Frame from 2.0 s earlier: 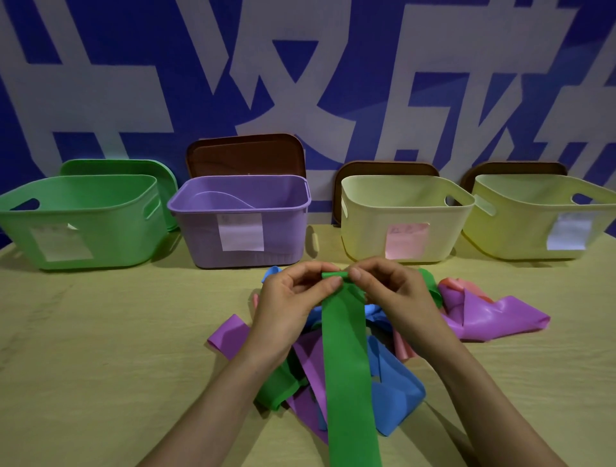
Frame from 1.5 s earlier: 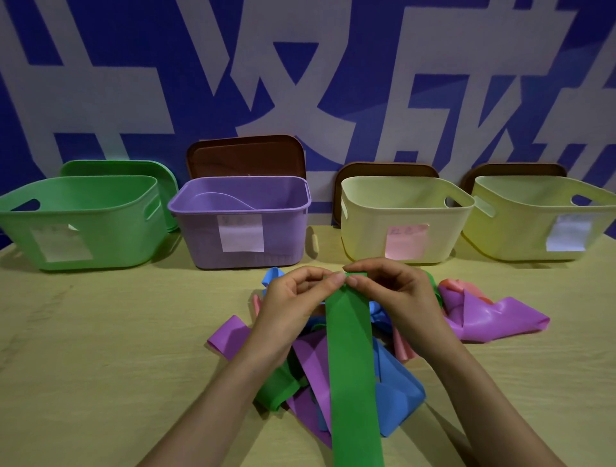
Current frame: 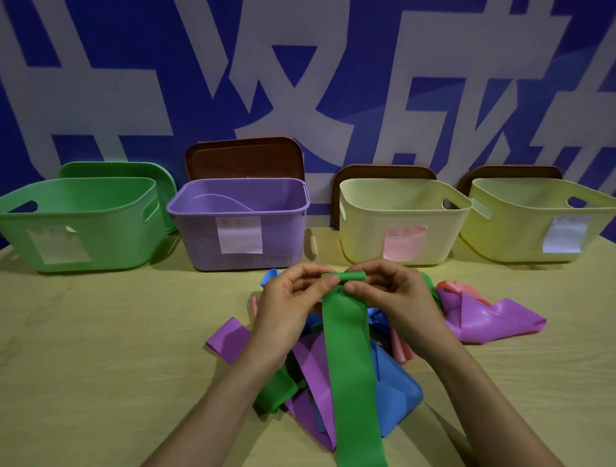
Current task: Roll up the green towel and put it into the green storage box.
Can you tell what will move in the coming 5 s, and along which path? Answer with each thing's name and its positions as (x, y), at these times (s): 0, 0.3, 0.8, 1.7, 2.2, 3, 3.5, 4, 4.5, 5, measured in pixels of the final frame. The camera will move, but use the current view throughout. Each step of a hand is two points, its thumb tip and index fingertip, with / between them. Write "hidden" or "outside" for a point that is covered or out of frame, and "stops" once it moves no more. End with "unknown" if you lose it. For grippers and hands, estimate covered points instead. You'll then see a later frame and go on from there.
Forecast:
green towel strip: (349, 356) (352, 358) (355, 355) (353, 358) (355, 357) (359, 364) (361, 369) (364, 368) (362, 371) (361, 361)
left hand: (335, 278)/(335, 272) (332, 272)/(338, 274) (345, 286)/(342, 281) (354, 299)/(351, 287) (340, 286)/(342, 291) (340, 287)/(351, 284) (348, 297)/(352, 288) (357, 302)/(350, 294) (348, 297)/(347, 288) (351, 300)/(352, 289)
right hand: (349, 291)/(346, 275) (353, 290)/(345, 269) (355, 278)/(347, 272) (350, 281)/(347, 264) (348, 281)/(347, 272) (360, 297)/(351, 281) (358, 288)/(349, 291) (357, 298)/(351, 284) (357, 289)/(347, 290) (359, 295)/(354, 282)

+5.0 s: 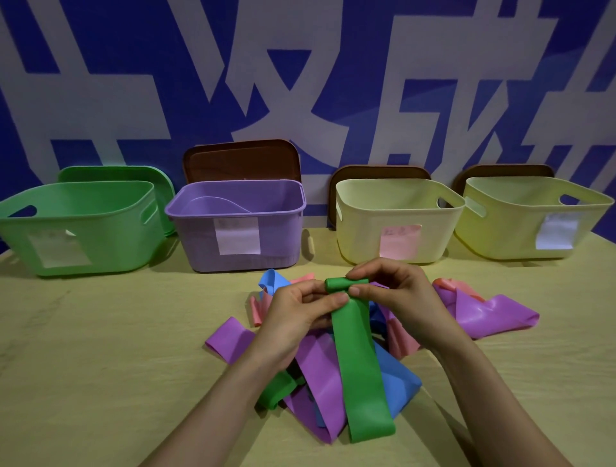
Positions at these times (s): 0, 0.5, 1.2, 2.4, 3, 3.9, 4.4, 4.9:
green towel strip: (357, 356) (356, 353) (355, 337) (350, 321) (345, 313) (344, 299) (344, 291) (332, 280)
left hand: (347, 297)/(348, 287) (344, 292)/(344, 286) (343, 286)/(346, 281) (336, 281)/(342, 282) (341, 291)/(337, 277) (337, 291)/(337, 279) (332, 288)/(335, 281) (332, 300)/(317, 287)
right hand: (355, 292)/(350, 280) (353, 284)/(340, 285) (352, 293)/(347, 278) (347, 299)/(344, 280) (348, 286)/(339, 277) (350, 284)/(340, 275) (348, 294)/(339, 274) (336, 295)/(336, 277)

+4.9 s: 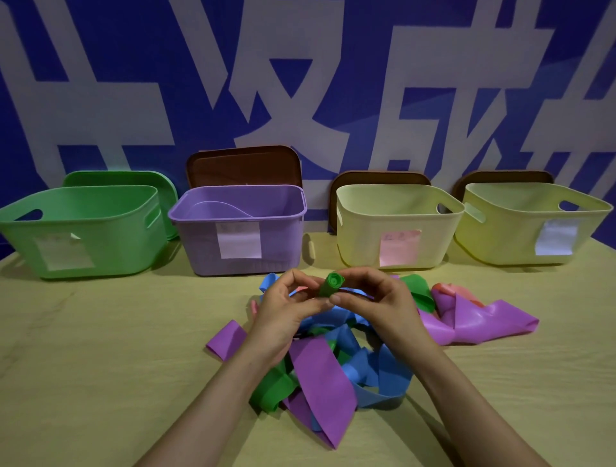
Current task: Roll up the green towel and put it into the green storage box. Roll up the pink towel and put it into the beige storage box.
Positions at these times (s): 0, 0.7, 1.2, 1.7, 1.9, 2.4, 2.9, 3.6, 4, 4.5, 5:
green towel strip: (331, 284) (289, 201) (91, 122) (78, 223) (77, 235) (79, 238) (86, 236) (86, 236) (86, 236) hidden hidden
pink towel strip: (254, 308) (254, 308) (254, 308) (254, 308) (254, 308) (254, 308) (254, 308) (254, 308) (254, 308) (254, 308) (310, 316)
blue towel strip: (270, 283) (270, 283) (270, 283) (270, 283) (270, 283) (270, 283) (270, 283) (270, 283) (270, 283) (323, 276) (354, 197)
left hand: (331, 304)/(317, 291) (293, 227)/(280, 211) (85, 140)/(91, 136) (71, 218)/(78, 216) (74, 227)/(79, 224) (70, 231)/(75, 226) (66, 216)/(74, 221) (218, 60)/(229, 54) (325, 259)/(319, 247) (314, 281)/(313, 282) (289, 222)/(298, 204)
right hand: (335, 299)/(336, 281) (291, 218)/(294, 196) (100, 132)/(105, 129) (90, 233)/(96, 226) (78, 248)/(93, 243) (84, 247)/(97, 248) (98, 226)/(96, 219) (284, 49)/(277, 45) (364, 230)/(362, 223) (340, 260)/(342, 271) (382, 144)/(379, 152)

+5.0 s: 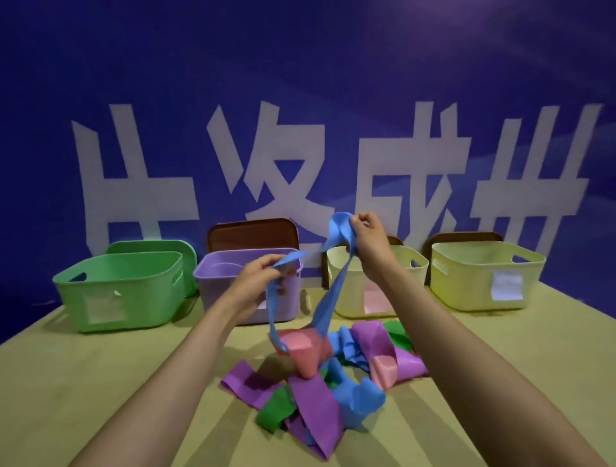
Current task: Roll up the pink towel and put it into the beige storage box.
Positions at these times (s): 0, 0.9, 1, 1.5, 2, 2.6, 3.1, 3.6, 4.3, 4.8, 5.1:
pink towel strip: (305, 349) (325, 321) (328, 316) (348, 278) (318, 260) (338, 269) (319, 270) (337, 300) (328, 298) (332, 292) (330, 277)
blue towel strip: (332, 255) (303, 277) (297, 280) (305, 320) (300, 332) stops
left hand: (288, 274)/(295, 261) (296, 264)/(302, 260) (286, 268)/(294, 266) (296, 334)/(291, 298) (309, 245)/(313, 236) (305, 255)/(311, 240) (266, 254)/(278, 255) (313, 233)/(324, 248) (321, 237)/(327, 231) (326, 223)/(316, 220) (335, 233)/(340, 228)
right hand: (352, 219)/(349, 224) (315, 298)/(321, 295) (328, 293)/(327, 293) (351, 261)/(346, 263) (324, 252)/(328, 240) (362, 201)/(358, 211) (358, 236)/(355, 227) (338, 241)/(339, 234) (334, 239)/(336, 229) (337, 217)/(334, 218) (336, 195)/(330, 198)

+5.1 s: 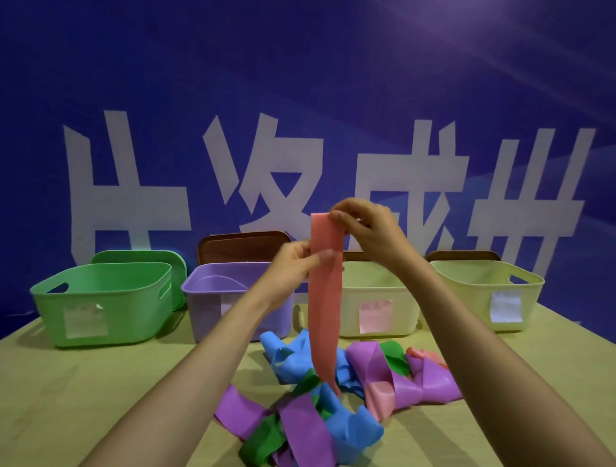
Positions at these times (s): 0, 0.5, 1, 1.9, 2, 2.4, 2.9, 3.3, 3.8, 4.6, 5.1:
pink towel strip: (325, 297) (337, 283) (322, 427) (321, 417) (321, 416) (321, 417) (322, 413) (321, 412) (322, 414) (322, 411) (321, 407)
left hand: (332, 251)/(337, 245) (339, 293)/(343, 280) (313, 339)/(317, 348) (312, 332)/(315, 329) (310, 332)/(314, 329) (310, 330)/(314, 329) (311, 331)/(314, 331) (312, 333)/(316, 330) (315, 341)/(315, 330) (318, 337)/(323, 331) (326, 348)/(324, 341)
right hand: (334, 212)/(328, 214) (348, 202)/(341, 206) (315, 319)/(312, 325) (323, 333)/(314, 324) (325, 333)/(316, 325) (325, 333)/(314, 329) (323, 328)/(317, 330) (321, 334)/(317, 331) (320, 341)/(319, 331) (324, 332)/(319, 329) (326, 330)/(319, 324)

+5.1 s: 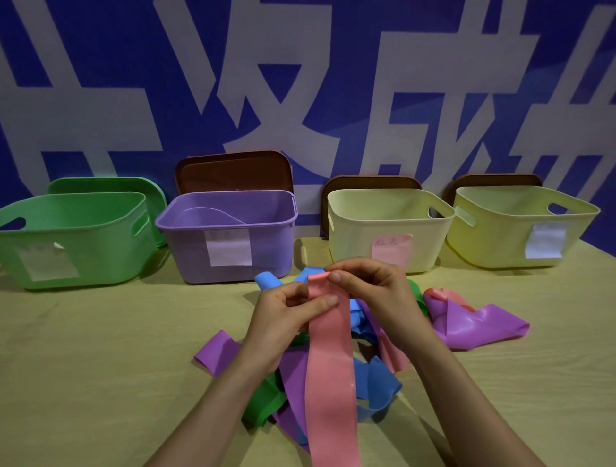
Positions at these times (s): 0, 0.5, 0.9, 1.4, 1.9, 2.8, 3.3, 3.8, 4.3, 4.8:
left hand: (336, 299)/(333, 289) (337, 297)/(335, 292) (320, 278)/(335, 280) (328, 292)/(336, 288) (323, 295)/(328, 294) (321, 283)/(330, 281) (321, 283)/(330, 284) (318, 285)/(324, 282) (324, 293)/(328, 284) (323, 288)/(326, 284)
right hand: (336, 277)/(326, 270) (331, 288)/(329, 276) (331, 287)/(328, 275) (334, 276)/(329, 277) (327, 288)/(325, 279) (329, 280)/(324, 281) (329, 293)/(327, 282) (327, 284)/(328, 284) (330, 289)/(332, 281) (328, 295)/(326, 282)

